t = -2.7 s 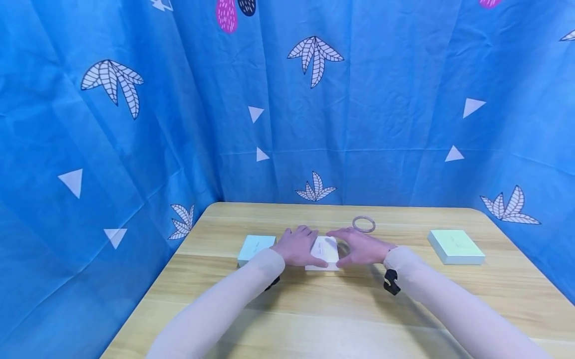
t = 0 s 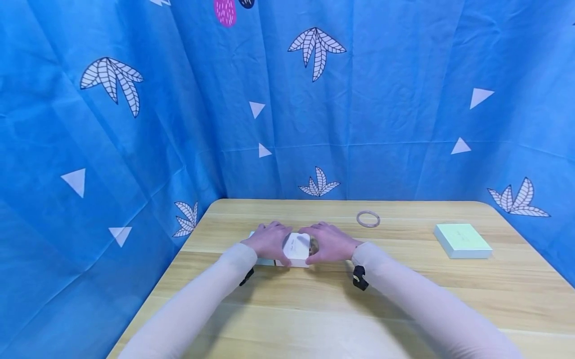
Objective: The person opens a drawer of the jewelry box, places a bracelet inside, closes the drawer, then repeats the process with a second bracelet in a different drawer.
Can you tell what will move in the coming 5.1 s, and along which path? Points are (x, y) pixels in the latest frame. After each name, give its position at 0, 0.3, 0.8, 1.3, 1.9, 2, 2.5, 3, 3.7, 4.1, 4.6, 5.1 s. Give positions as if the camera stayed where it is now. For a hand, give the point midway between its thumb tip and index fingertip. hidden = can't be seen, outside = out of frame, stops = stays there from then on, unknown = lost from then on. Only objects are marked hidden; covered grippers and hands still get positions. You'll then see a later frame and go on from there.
left hand: (289, 248) (288, 248) (289, 248) (296, 237) unknown
right hand: (298, 249) (298, 249) (298, 249) (299, 248) (316, 247) (318, 247) (338, 248) (367, 242) (400, 238) (414, 240) (432, 241) (445, 243)

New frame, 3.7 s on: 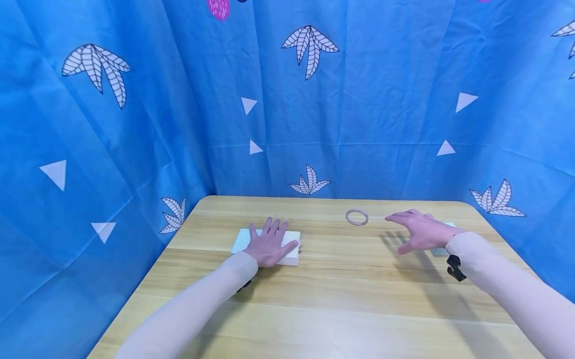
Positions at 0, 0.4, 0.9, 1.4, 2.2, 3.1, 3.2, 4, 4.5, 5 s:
mint green jewelry box with drawer: (447, 237) (447, 237) (447, 237) (446, 240) (446, 239) (442, 239) (439, 239) (413, 238) (401, 238) (390, 239)
right hand: (388, 236) (401, 238) (418, 239) (430, 241) (436, 239) (430, 239) (427, 239) (401, 237) (388, 238) (377, 239)

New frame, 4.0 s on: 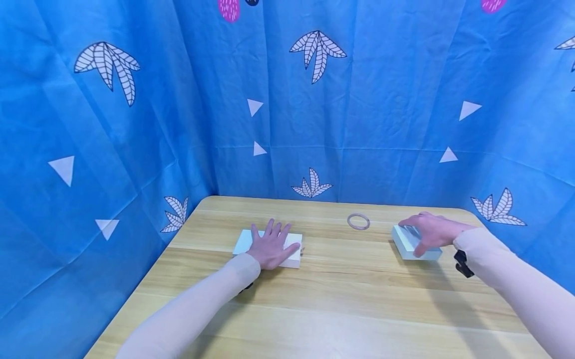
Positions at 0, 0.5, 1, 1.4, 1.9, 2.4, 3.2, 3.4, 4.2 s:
mint green jewelry box with drawer: (416, 242) (404, 243) (393, 243) (385, 243) (376, 243) (366, 243) (353, 245) (351, 245) (341, 243)
right hand: (403, 242) (391, 242) (379, 242) (371, 242) (361, 241) (352, 242) (338, 244) (336, 244) (328, 242)

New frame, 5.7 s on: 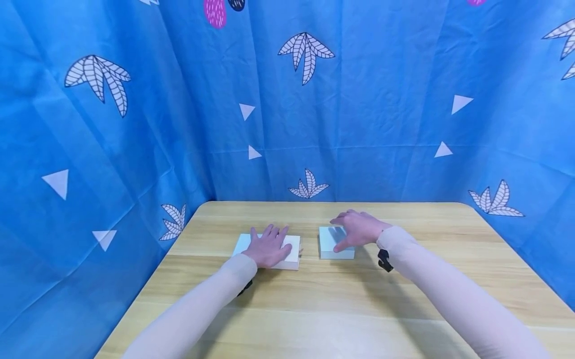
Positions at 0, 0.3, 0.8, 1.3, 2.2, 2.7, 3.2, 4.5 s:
left hand: (286, 236) (287, 234) (313, 227) (332, 225) stops
right hand: (329, 237) (336, 238) (347, 240) (353, 241) stops

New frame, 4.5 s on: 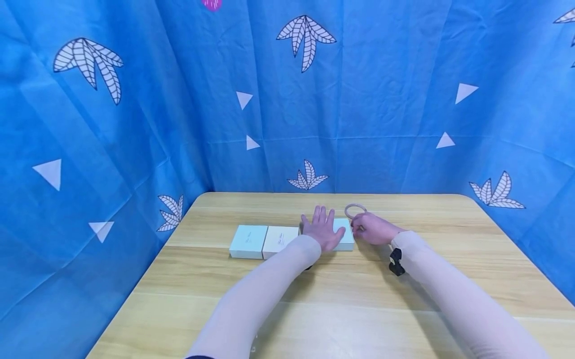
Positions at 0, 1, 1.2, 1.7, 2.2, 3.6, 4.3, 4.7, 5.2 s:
right hand: (350, 237) (358, 238) (361, 237) (368, 237) (374, 237) (368, 213) (356, 208) (350, 208) (349, 210)

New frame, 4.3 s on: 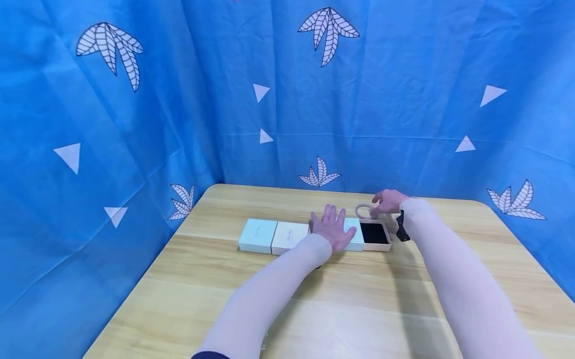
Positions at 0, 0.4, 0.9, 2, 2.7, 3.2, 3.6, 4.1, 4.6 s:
pale lilac bangle bracelet: (366, 211) (366, 211) (366, 211) (367, 212) (369, 207) (372, 207) (373, 210) (376, 218) (377, 227)
right hand: (369, 208) (363, 208) (360, 210) (362, 211) (363, 207) (366, 208) (368, 213) (372, 221) (374, 229)

